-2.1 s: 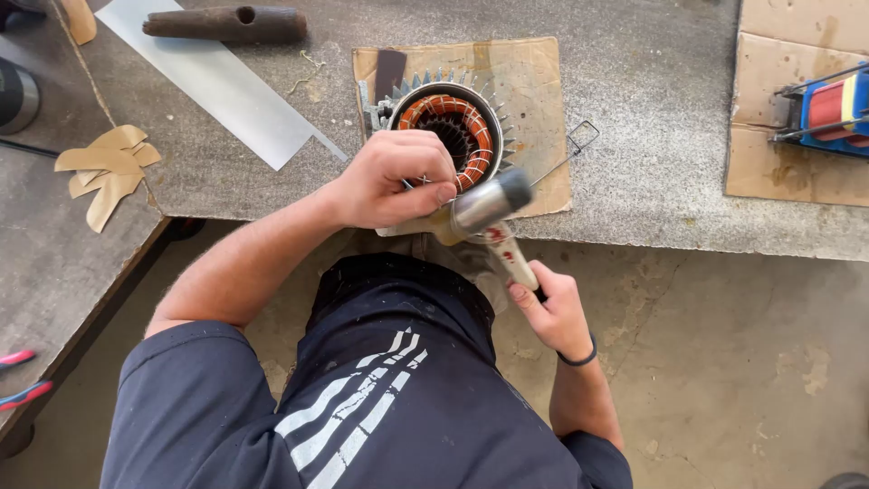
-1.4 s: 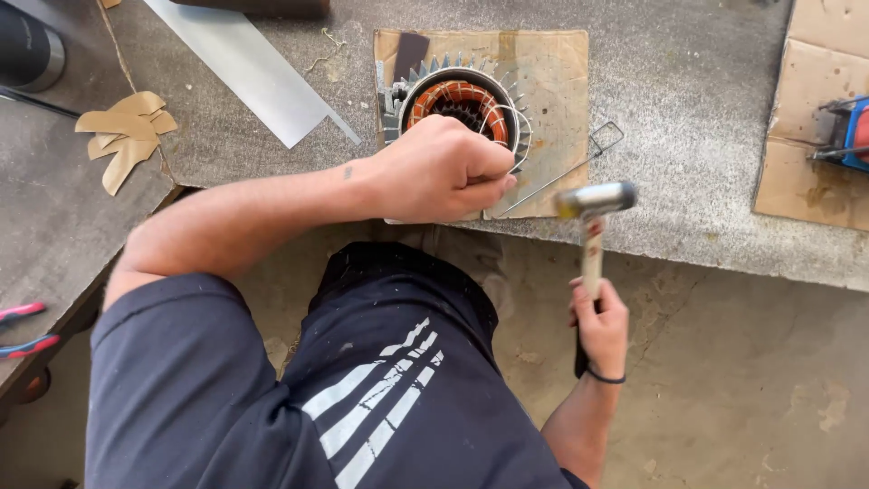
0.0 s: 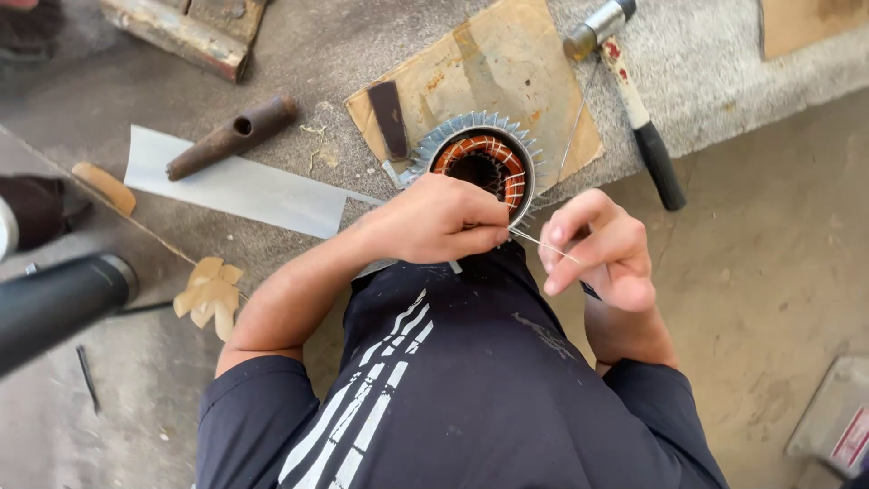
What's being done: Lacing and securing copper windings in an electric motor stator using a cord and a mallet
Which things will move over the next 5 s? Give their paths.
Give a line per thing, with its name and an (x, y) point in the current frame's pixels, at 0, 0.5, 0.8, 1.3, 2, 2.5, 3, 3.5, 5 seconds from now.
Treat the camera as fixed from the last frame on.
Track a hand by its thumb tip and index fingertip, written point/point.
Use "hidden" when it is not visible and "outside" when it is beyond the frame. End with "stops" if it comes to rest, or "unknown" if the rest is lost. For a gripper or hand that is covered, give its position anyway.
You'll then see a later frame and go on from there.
white lacing cord: (535, 240) (522, 197) (536, 194) (542, 231) (536, 218) (552, 228) (494, 210) (552, 228) (558, 231)
left hand: (508, 234)/(484, 239) (506, 197)/(500, 221) (542, 216)/(527, 223) (534, 247)/(502, 254) (504, 215)/(500, 199) (504, 217)/(497, 212) (502, 230)/(486, 218) (486, 219)/(490, 212) (500, 218)/(506, 202)
right hand: (601, 286)/(557, 291) (582, 179)/(528, 214) (637, 163)/(528, 222) (661, 296)/(551, 305) (631, 294)/(557, 296) (607, 297)/(569, 258) (498, 202)/(498, 200) (506, 195)/(526, 195) (615, 261)/(621, 297)

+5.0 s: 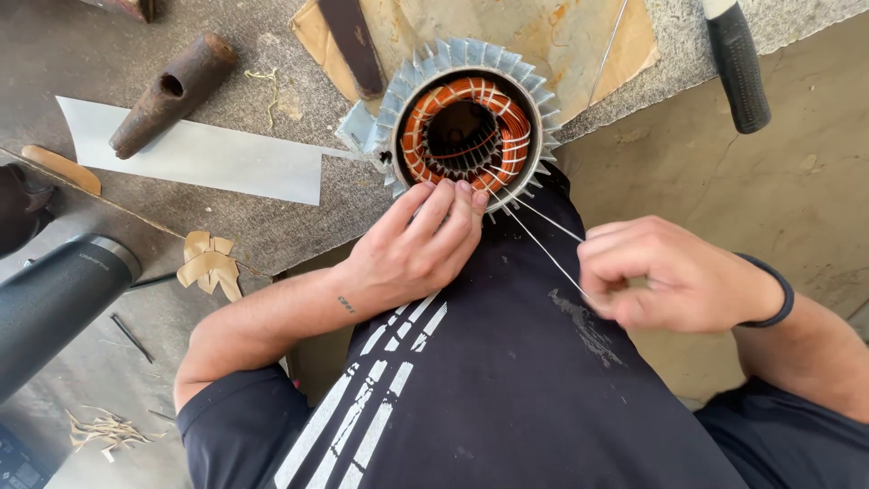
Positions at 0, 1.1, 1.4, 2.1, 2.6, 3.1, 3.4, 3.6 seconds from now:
finned motor stator with copper windings: (464, 129) (460, 129) (449, 130) (410, 112) (410, 110) (413, 110) (438, 120) (440, 123)
white lacing cord: (546, 236) (518, 246) (558, 167) (490, 125) (488, 109) (493, 116) (451, 115) (428, 107)
left hand: (476, 213)/(482, 192) (498, 241)/(451, 232) (502, 199)/(444, 212) (463, 165)/(412, 195) (467, 153)/(423, 193) (470, 149)/(424, 194) (433, 152)/(390, 199) (404, 148)/(378, 201)
right hand: (608, 304)/(621, 315) (567, 300)/(517, 271) (546, 76)/(507, 96) (434, 82)/(370, 33) (422, 80)/(382, 50) (420, 80)/(373, 31) (422, 139)/(442, 68) outside/(596, 12)

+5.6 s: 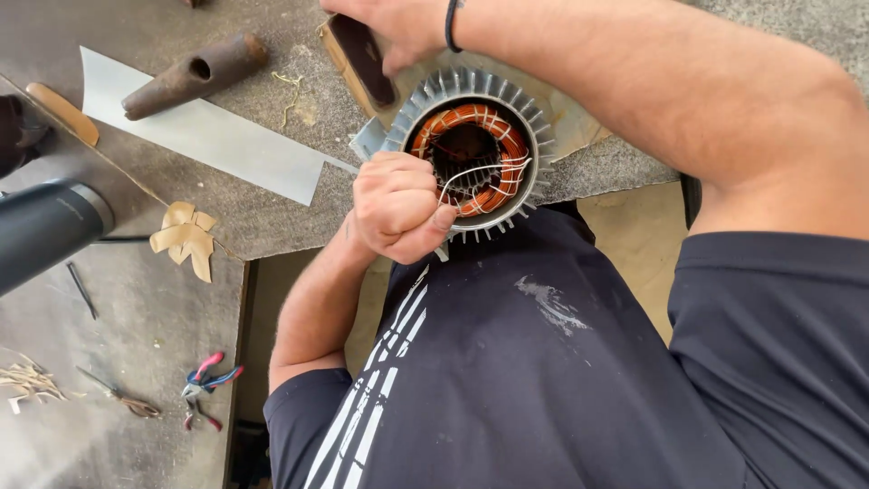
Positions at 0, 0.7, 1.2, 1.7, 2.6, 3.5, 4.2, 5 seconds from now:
white lacing cord: (475, 170) (477, 175) (469, 184) (457, 185) (454, 185) (452, 184) (522, 168) (545, 260)
flat dark brown wedge tool: hidden (365, 65) (407, 134) (469, 236) (470, 238) hidden outside outside
left hand: (452, 208)/(399, 222) (448, 215)/(395, 228) (442, 220)/(394, 233) (431, 217)/(382, 225) (424, 211)/(373, 226) (419, 220)/(376, 228) (520, 212)/(458, 229) (541, 304)/(509, 282)

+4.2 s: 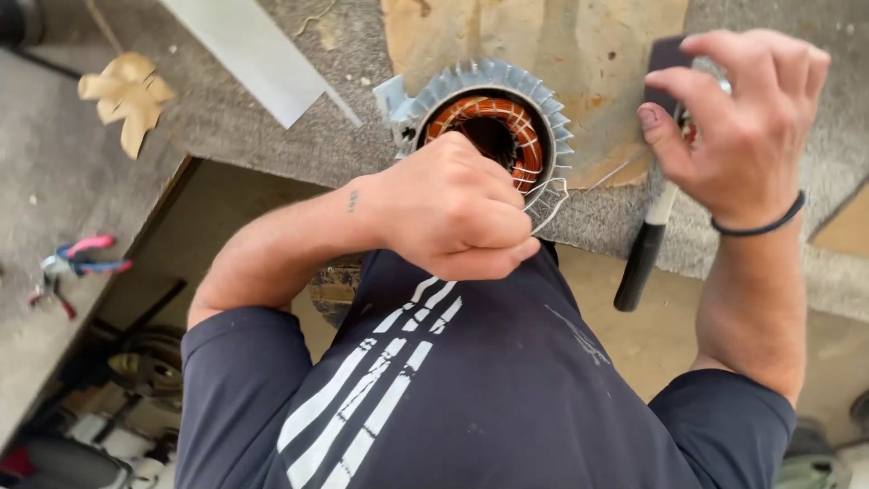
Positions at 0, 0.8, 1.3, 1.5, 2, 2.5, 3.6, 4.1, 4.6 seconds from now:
white lacing cord: (554, 201) (529, 291) (487, 270) (493, 264) (491, 266) (490, 256) (490, 189) (512, 232) (501, 225)
flat dark brown wedge tool: (665, 75) (642, 51) stops
left hand: (534, 239)/(468, 229) (521, 331)/(493, 298) (482, 195)/(479, 194) (483, 192)/(474, 189) (482, 188)/(476, 189) (475, 194)/(479, 190) stops
right hand: (632, 106)/(643, 92) (511, 243)/(500, 225) (484, 284)/(498, 276) (492, 273)/(507, 278) (505, 280)/(508, 280) (482, 195)/(507, 191) (501, 170)/(511, 195) (559, 271)/(567, 251) (472, 251)/(506, 197)

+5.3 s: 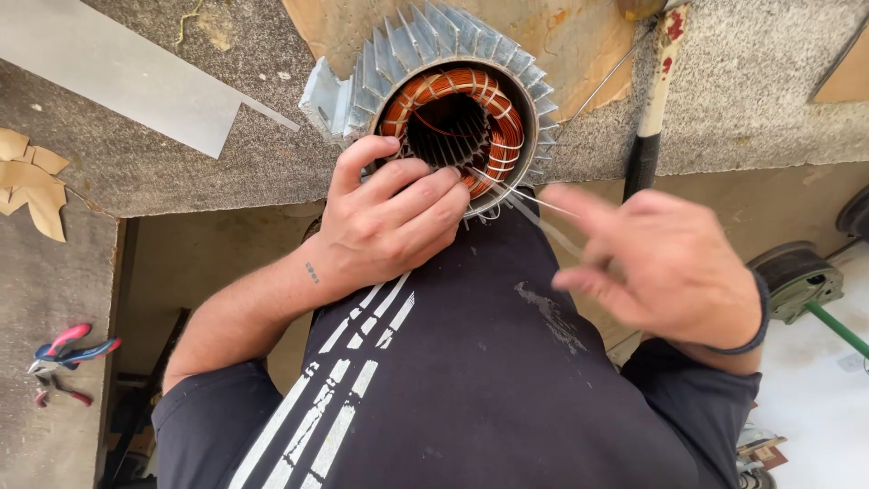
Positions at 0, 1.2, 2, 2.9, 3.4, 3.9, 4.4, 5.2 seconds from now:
finned motor stator with copper windings: (451, 120) (448, 126) (443, 116) (394, 93) (401, 97) (393, 92) (403, 95) (454, 141)
white lacing cord: (532, 211) (521, 279) (571, 254) (503, 231) (484, 222) hidden hidden (587, 228)
left hand: (456, 198)/(459, 193) (470, 173)/(448, 202) (502, 222)/(438, 214) (480, 221)/(423, 215) (458, 211)/(404, 214) (501, 198)/(452, 208) (542, 215)/(506, 218) (598, 230)/(535, 235)
right hand: (555, 284)/(549, 204) (581, 364)/(514, 349) (686, 298)/(592, 258) (431, 130)/(381, 56) (448, 153)/(388, 52) (443, 171)/(403, 101) (492, 192)/(468, 153) (541, 240)/(521, 216)

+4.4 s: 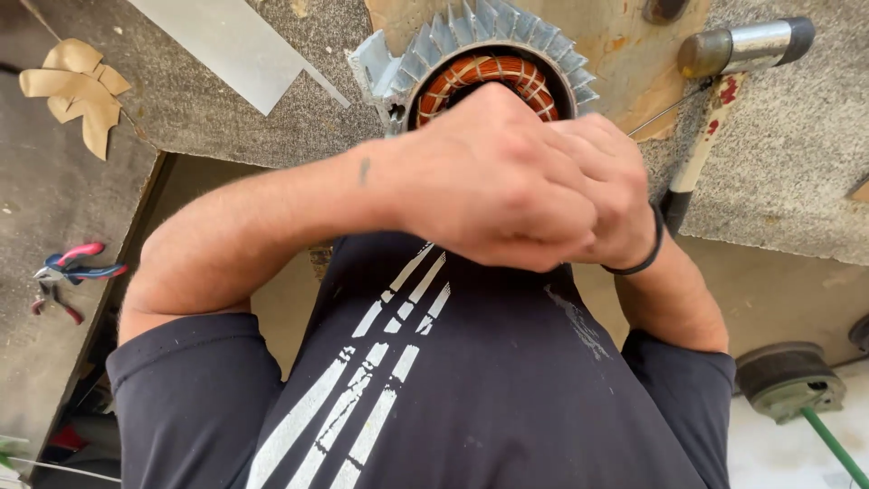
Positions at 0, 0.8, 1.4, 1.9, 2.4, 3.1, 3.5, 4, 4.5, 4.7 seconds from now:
finned motor stator with copper windings: (486, 90) (527, 142) (510, 133) (494, 129) (515, 139) (521, 148) (529, 156) (557, 108) (546, 108) (547, 98)
white lacing cord: hidden (628, 258) (585, 291) (482, 304) (509, 331) (552, 339) (586, 346) (590, 319) (661, 207) (589, 197)
left hand: (593, 232)/(552, 230) (642, 260)/(576, 253) (549, 274)/(576, 244) (520, 197)/(513, 210) (511, 246)/(503, 239) (532, 259)/(500, 260) (530, 258)/(490, 264) (562, 206)/(528, 225) (552, 187)/(527, 191) (560, 192)/(529, 191)
right hand: (541, 204)/(523, 164) (581, 259)/(561, 235) (595, 273)/(583, 273) (498, 297)/(540, 304) (522, 330)/(555, 320) (559, 325)/(574, 328) (583, 336)/(581, 328) (593, 310)/(577, 287) (762, 299)/(727, 251) (595, 242)/(636, 194)

